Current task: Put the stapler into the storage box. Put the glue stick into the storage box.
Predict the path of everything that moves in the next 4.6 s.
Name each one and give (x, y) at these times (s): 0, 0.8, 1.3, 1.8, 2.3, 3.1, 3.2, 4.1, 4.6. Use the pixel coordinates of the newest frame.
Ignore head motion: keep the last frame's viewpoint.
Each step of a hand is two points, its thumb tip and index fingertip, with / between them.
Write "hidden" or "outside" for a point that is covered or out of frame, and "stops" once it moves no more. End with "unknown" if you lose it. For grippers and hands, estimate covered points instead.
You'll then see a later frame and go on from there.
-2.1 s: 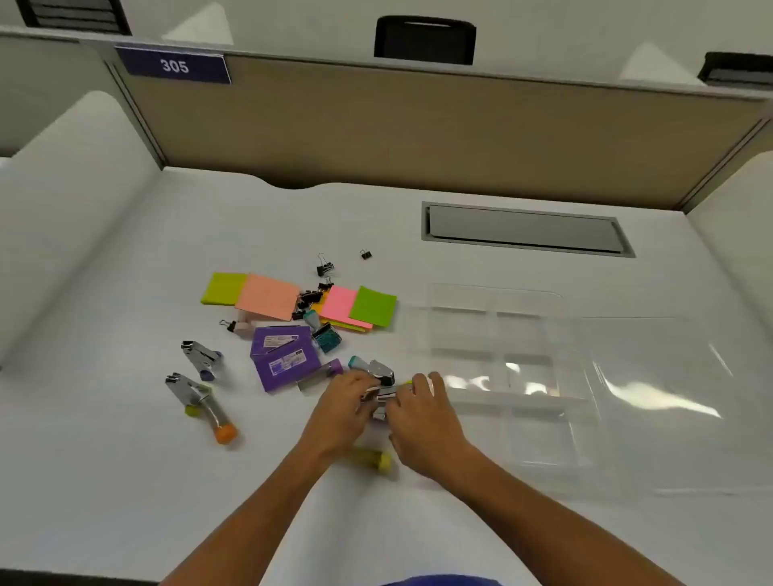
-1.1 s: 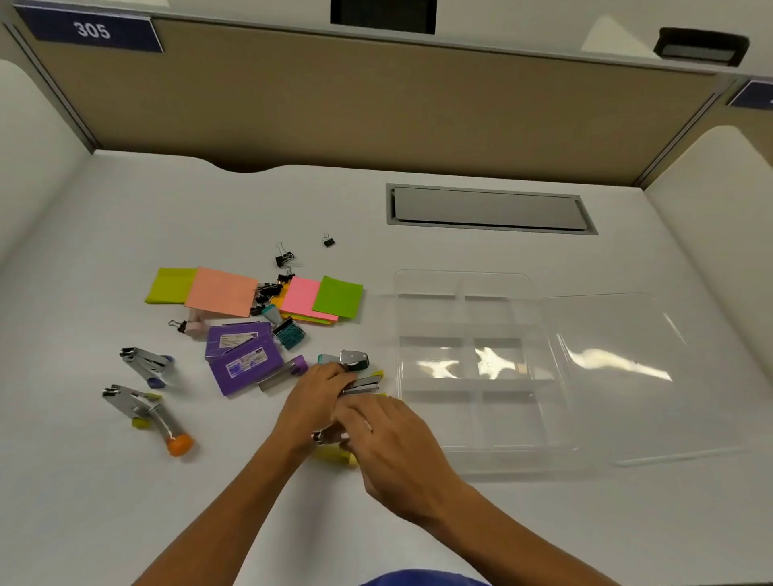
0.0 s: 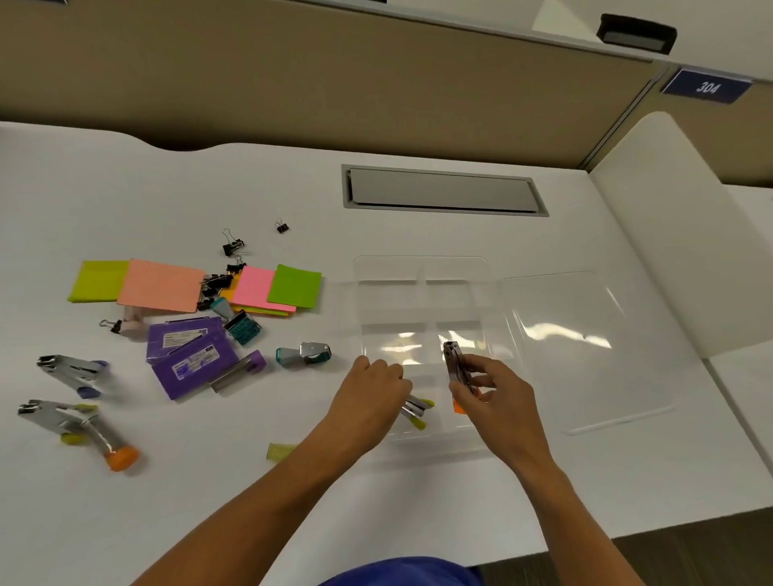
silver stapler with yellow tips: (409, 410) (394, 416) (380, 409) stops
silver stapler with orange tips: (457, 373) (408, 381) (381, 387) (373, 387) (379, 387) (389, 386) stops
yellow tube with yellow cap: (284, 453) (284, 453) (284, 453) (284, 453) (292, 459) (271, 432) (267, 421) (349, 401) (352, 453)
clear tube with purple cap: (238, 372) (238, 372) (238, 372) (238, 372) (238, 372) (238, 372) (238, 372) (255, 364) (257, 384)
left hand: (385, 395)/(397, 387) (363, 400)/(377, 404) (315, 401)/(327, 394) (283, 441)/(294, 429) (319, 476)/(311, 419) (285, 438)/(282, 417) (284, 433)/(278, 412) (270, 388)/(249, 353) (264, 408)/(250, 379)
right hand: (454, 384)/(459, 359) (414, 395)/(410, 373) (408, 409)/(405, 409) (411, 404)/(399, 410) (337, 371)/(331, 363) (268, 442)/(260, 416) (271, 428)/(268, 399) (347, 383)/(337, 386) (331, 470)/(341, 479)

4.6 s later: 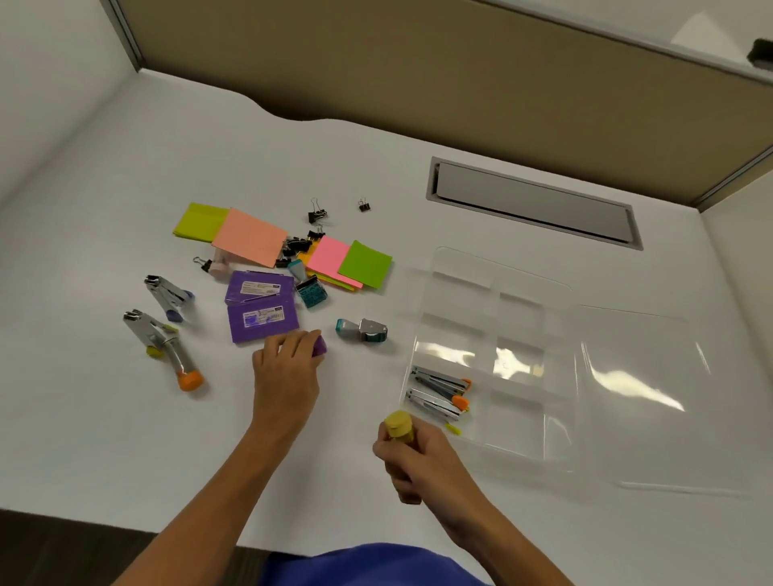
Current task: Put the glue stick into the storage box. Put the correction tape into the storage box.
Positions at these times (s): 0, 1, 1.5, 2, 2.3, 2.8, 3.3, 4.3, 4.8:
yellow tube with yellow cap: (401, 433) (535, 413) (542, 431) (514, 440) stops
clear tube with purple cap: (314, 347) (516, 387) (534, 415) (529, 420) (522, 418) (508, 414) stops
clear tube with orange cap: (182, 364) (182, 364) (182, 364) (182, 364) (182, 364) (182, 364) (200, 362) (241, 360) (280, 355)
left hand: (315, 370)/(309, 340) (506, 395)/(520, 366) (522, 420)/(534, 402) (520, 422)/(533, 400) (518, 387)/(519, 364) (376, 355)/(371, 332) (244, 364)/(219, 336) (256, 361)/(237, 328) (290, 340)/(280, 308)
right hand: (374, 444)/(381, 455) (532, 389)/(530, 394) (541, 435)/(546, 414) (544, 434)/(541, 415) (526, 395)/(526, 383) (409, 357)/(407, 342) (304, 371)/(300, 353) (271, 394)/(264, 339) (286, 377)/(286, 341)

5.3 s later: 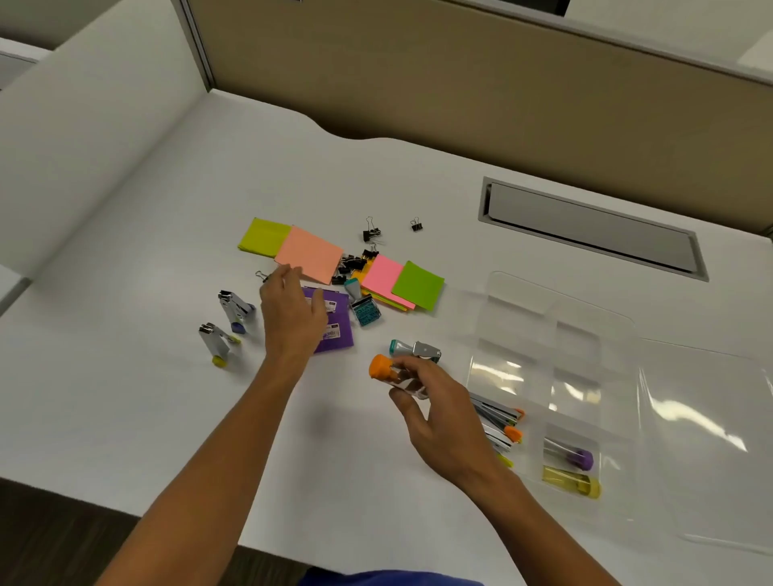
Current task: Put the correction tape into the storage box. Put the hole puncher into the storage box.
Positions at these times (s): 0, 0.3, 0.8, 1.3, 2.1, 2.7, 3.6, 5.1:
clear tube with orange cap: (397, 376) (421, 374) (465, 372) (537, 388) (600, 416) (601, 454) (585, 457) hidden
clear tube with pink cap: (284, 270) (287, 264) (300, 281) (343, 292) (500, 411) (540, 432) (575, 457) hidden
left hand: (322, 293)/(298, 272) (307, 285)/(295, 275) (313, 308)/(302, 291) (355, 306)/(342, 289) (516, 422)/(509, 400) (545, 435)/(547, 416) (581, 452)/(572, 438) (469, 393)/(471, 376)
right hand: (389, 393)/(390, 362) (412, 391)/(414, 360) (448, 386)/(456, 360) (514, 397)/(525, 379) (591, 413)/(621, 388) (596, 449)/(616, 435) (589, 470)/(593, 450) (523, 426)/(526, 403)

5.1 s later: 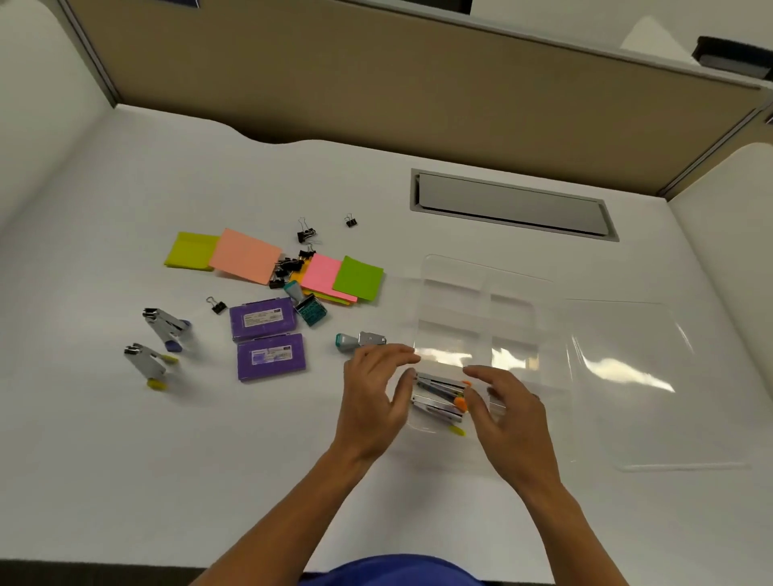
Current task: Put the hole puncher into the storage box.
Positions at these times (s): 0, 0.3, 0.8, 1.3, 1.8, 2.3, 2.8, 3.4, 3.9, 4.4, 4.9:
silver stapler with blue tips: (167, 327) (167, 327) (167, 327) (167, 327) (175, 324) (261, 354) (349, 361) (450, 365) (467, 394) (466, 392) (451, 384)
silver stapler with yellow tips: (149, 364) (149, 364) (149, 364) (149, 364) (151, 341) (242, 390) (318, 393) (392, 373) (431, 400) (437, 404) (435, 405)
left hand: (410, 369)/(412, 354) (340, 365)/(339, 347) (211, 356)/(174, 340) (189, 321)/(123, 309) (177, 321)/(159, 316) (254, 352)/(242, 341) (336, 354)/(323, 340) (400, 366)/(393, 328) (441, 393)/(440, 374) (434, 397)/(441, 386) (435, 395)/(442, 384)
right hand: (464, 392)/(463, 370) (448, 383)/(442, 359) (367, 364)/(358, 341) (310, 359)/(301, 331) (314, 358)/(306, 332) (309, 373)/(303, 341) (339, 380)/(339, 346) (446, 382)/(442, 360) (459, 406)/(459, 385) (458, 404)/(461, 373) (466, 391)/(462, 365)

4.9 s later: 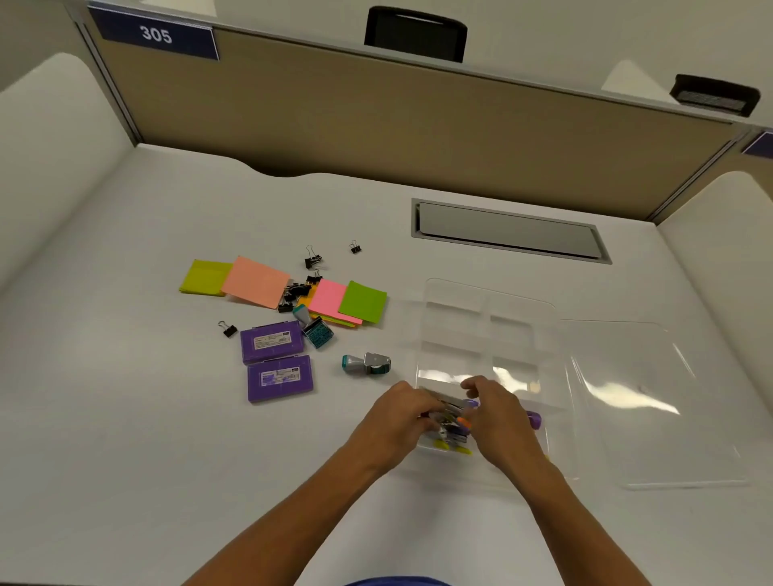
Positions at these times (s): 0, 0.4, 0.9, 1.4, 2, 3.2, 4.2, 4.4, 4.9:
silver stapler with blue tips: (454, 402) (447, 403) (453, 402) (455, 402) (458, 404) (465, 400) (450, 397) (441, 392) (468, 383)
silver stapler with yellow tips: (440, 423) (442, 428) (447, 429) (452, 427) (456, 437) (452, 430) (434, 428) stops
left hand: (439, 413)/(445, 402) (435, 418)/(436, 397) (439, 411)/(444, 394) (446, 419)/(451, 403) (442, 431)/(444, 417) (440, 429)/(448, 412) (419, 404)/(417, 391) (402, 392)/(401, 377) (363, 372)/(358, 346)
right hand: (469, 410)/(464, 384) (470, 424)/(458, 390) (497, 409)/(479, 385) (485, 416)/(476, 400) (477, 417)/(469, 399) (467, 414)/(468, 407) (445, 400)/(447, 394) (431, 396)/(430, 388) (415, 390)/(413, 367)

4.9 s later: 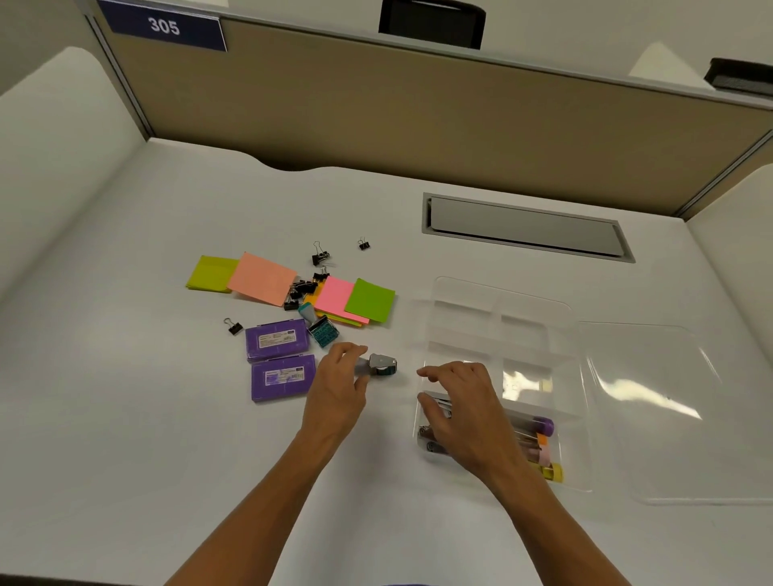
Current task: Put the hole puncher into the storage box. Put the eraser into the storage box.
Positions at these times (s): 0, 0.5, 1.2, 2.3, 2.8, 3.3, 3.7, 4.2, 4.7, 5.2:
gray and teal stamp: (376, 365) (375, 369) (404, 393) (435, 401) (445, 401) (473, 394) (507, 400) (535, 402) (539, 388) (515, 358)
wide gray and teal stamp: (319, 326) (319, 326) (319, 326) (327, 328) (336, 331) (397, 347) (466, 360) (481, 374) (471, 374) (462, 374)
left hand: (368, 374)/(364, 346) (374, 383)/(365, 363) (392, 360)/(403, 375) (337, 342)/(314, 302) (354, 336)/(330, 304) (417, 355)/(393, 334) (488, 371)/(462, 352) (488, 374)/(463, 355) (484, 367)/(464, 366) (446, 324)/(444, 310)
right hand: (421, 395)/(420, 371) (411, 393)/(409, 364) (385, 397)/(392, 360) (422, 392)/(424, 372) (432, 395)/(434, 372) (457, 401)/(468, 367) (491, 390)/(499, 371) (528, 388)/(528, 371) (538, 378)/(537, 360) (502, 367)/(508, 343)

